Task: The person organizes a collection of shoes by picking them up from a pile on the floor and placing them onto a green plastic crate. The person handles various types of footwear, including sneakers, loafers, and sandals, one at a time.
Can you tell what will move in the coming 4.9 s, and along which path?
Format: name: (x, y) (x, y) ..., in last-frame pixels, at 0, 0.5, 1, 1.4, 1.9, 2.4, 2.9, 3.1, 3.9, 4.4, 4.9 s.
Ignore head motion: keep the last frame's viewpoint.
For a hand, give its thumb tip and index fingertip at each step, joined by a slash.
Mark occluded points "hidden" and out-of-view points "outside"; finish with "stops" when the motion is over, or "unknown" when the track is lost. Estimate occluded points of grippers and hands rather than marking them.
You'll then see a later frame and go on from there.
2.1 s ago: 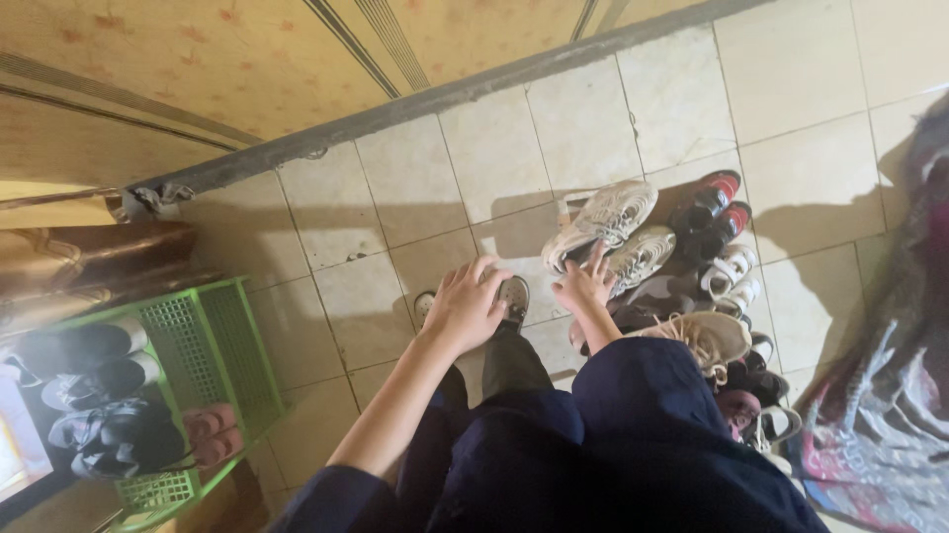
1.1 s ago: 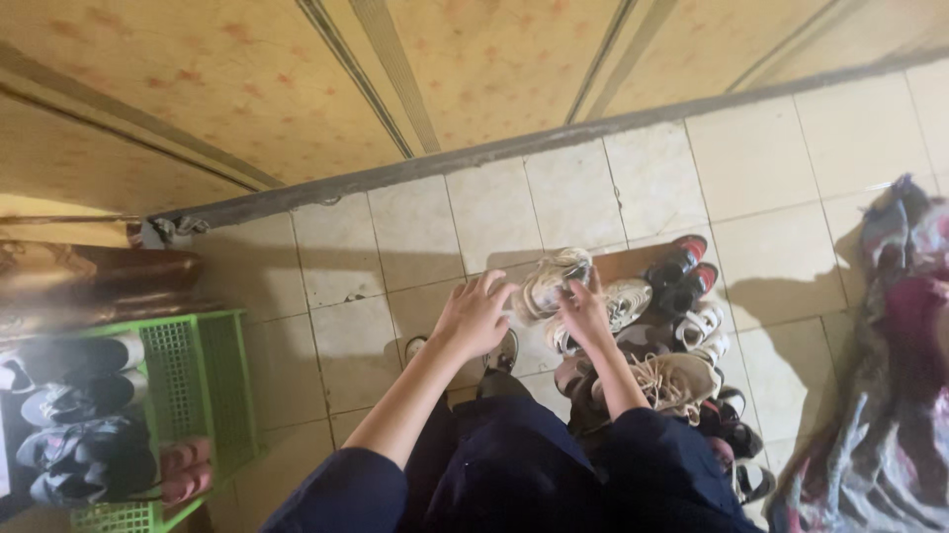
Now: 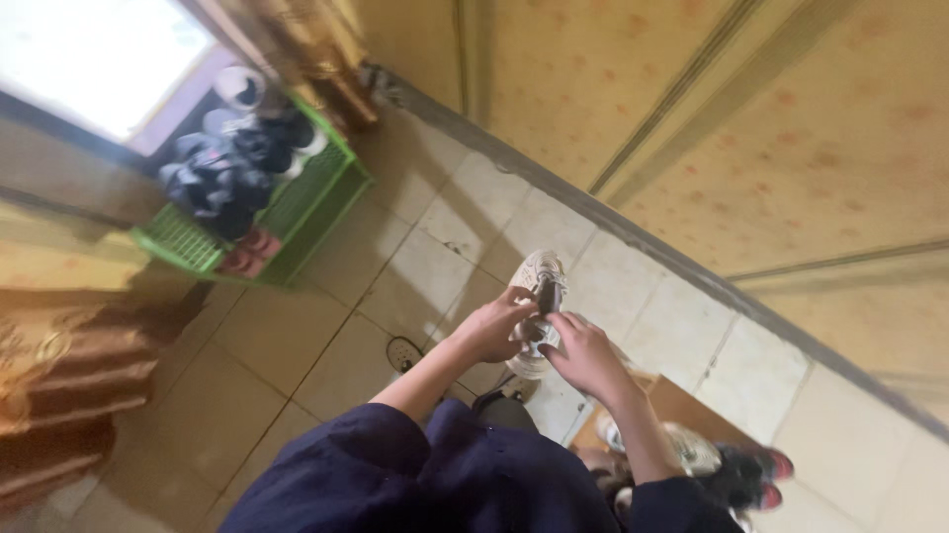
white lace-up sneaker: (537, 308) (373, 285) (235, 299) (186, 285) (155, 251) (143, 249) (104, 242) (93, 250) (104, 236) (91, 208) (123, 206)
left hand: (520, 345)/(540, 312) (359, 327)/(355, 294) (223, 335)/(205, 308) (179, 322)/(158, 298) (156, 283)/(132, 258) (148, 279)/(118, 253) (114, 276)/(85, 249) (94, 283)/(73, 259) (97, 266)/(87, 241) (84, 229)/(72, 205) (97, 250)/(84, 240)
right hand: (543, 350)/(546, 317) (397, 324)/(395, 283) (286, 302)/(280, 272) (233, 283)/(219, 255) (198, 214)/(173, 188) (164, 230)/(121, 210) (113, 269)/(61, 245) (104, 276)/(66, 251) (102, 251)/(84, 232) (100, 209)/(81, 197) (127, 210)/(110, 198)

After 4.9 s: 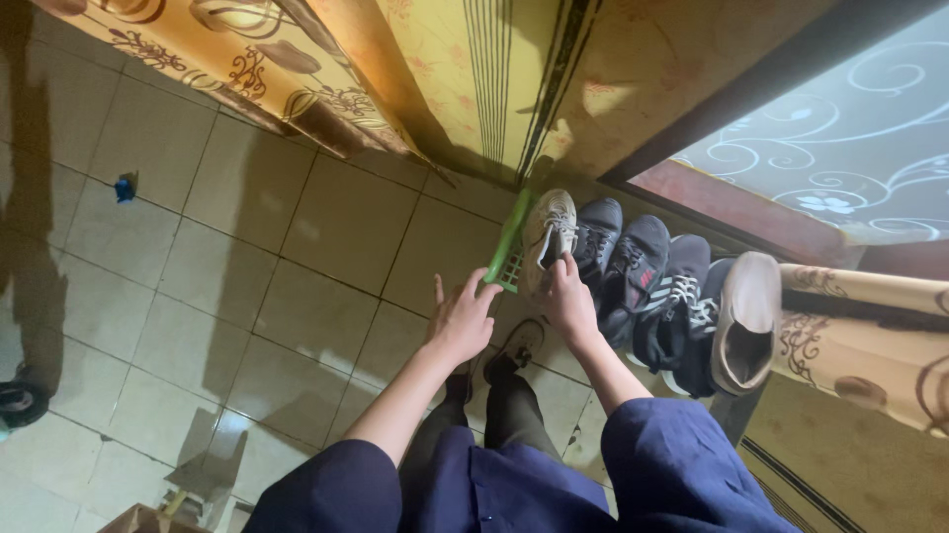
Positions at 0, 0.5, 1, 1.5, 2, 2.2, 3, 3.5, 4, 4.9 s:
left hand: (488, 321)/(497, 289) (490, 307)/(493, 276) (493, 311)/(499, 282) (571, 280)/(589, 237) (851, 366)/outside (834, 434)/(936, 392) outside outside outside outside
right hand: (546, 290)/(558, 265) (518, 284)/(521, 276) (524, 285)/(522, 265) (613, 241)/(611, 204) (930, 356)/outside (867, 402)/(931, 334) outside outside outside outside

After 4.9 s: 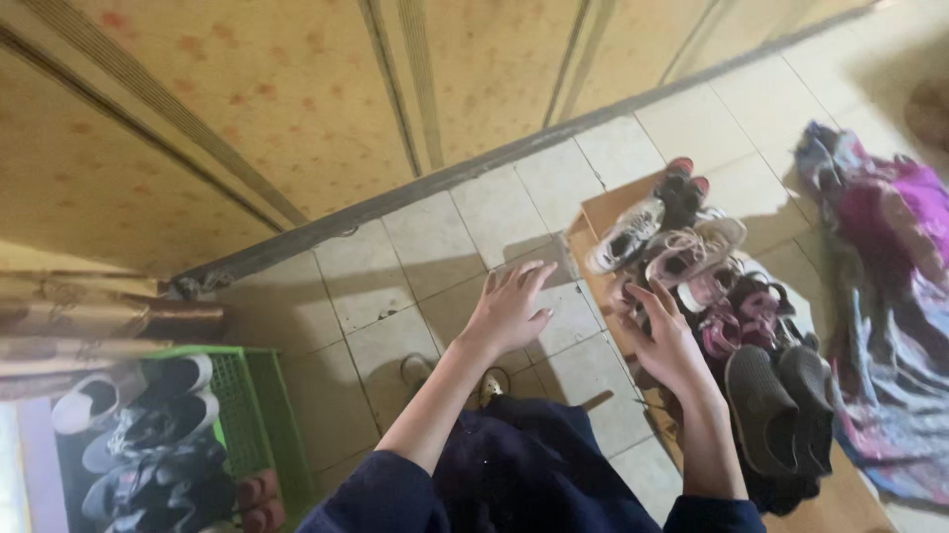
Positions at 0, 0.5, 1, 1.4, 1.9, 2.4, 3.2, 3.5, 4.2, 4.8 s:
white lace-up sneaker: (626, 237) (626, 237) (626, 237) (626, 237) (634, 234) (627, 247) (617, 227) (627, 221) (634, 215) (621, 224)
left hand: (547, 313)/(550, 264) (572, 274)/(585, 232) (551, 241)/(569, 205) (582, 233)/(594, 204) (610, 213)/(620, 189) (599, 230)/(599, 205) (605, 207)/(603, 184) (601, 202)/(596, 177) (632, 230)/(635, 214) (629, 244)/(619, 230)
right hand: (620, 316)/(631, 284) (638, 294)/(655, 267) (601, 242)/(617, 223) (609, 239)/(616, 221) (625, 225)/(631, 204) (631, 239)/(620, 223) (645, 210)/(635, 204) (651, 205)/(642, 199) (656, 207)/(648, 198) (656, 225)/(660, 202)

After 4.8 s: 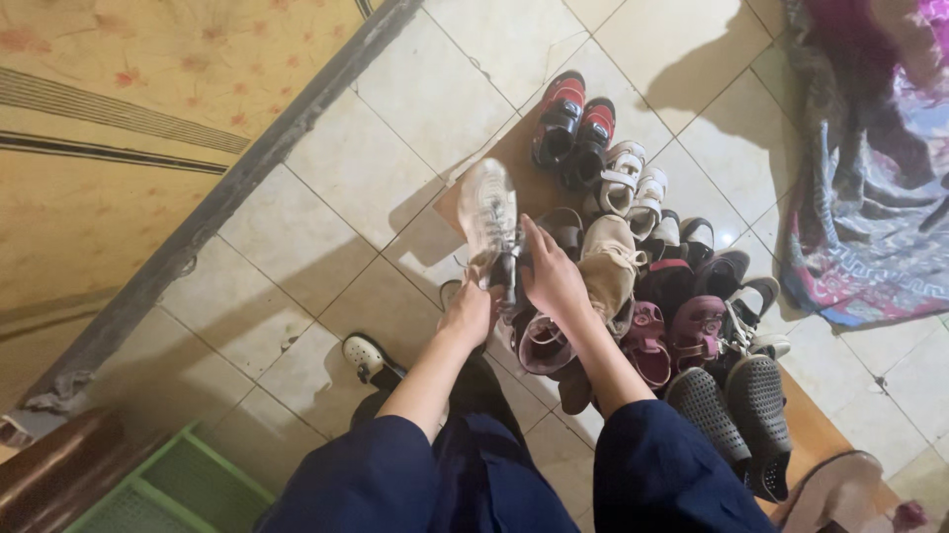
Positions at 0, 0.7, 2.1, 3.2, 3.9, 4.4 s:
beige lace-up shoe: (601, 284) (601, 284) (609, 275) (622, 301) (618, 300) (627, 296)
dark brown sandal: (558, 237) (558, 237) (558, 237) (561, 282) (556, 278) (548, 266)
left hand: (500, 293)/(484, 262) (517, 330)/(511, 286) (545, 312)/(532, 276) (548, 314)/(544, 259) (533, 297)/(525, 243) (516, 295)/(509, 247)
right hand: (527, 268)/(525, 225) (526, 257)/(522, 245) (543, 273)/(577, 214) (614, 289)/(683, 257) (606, 284)/(681, 263) (557, 286)/(553, 240)

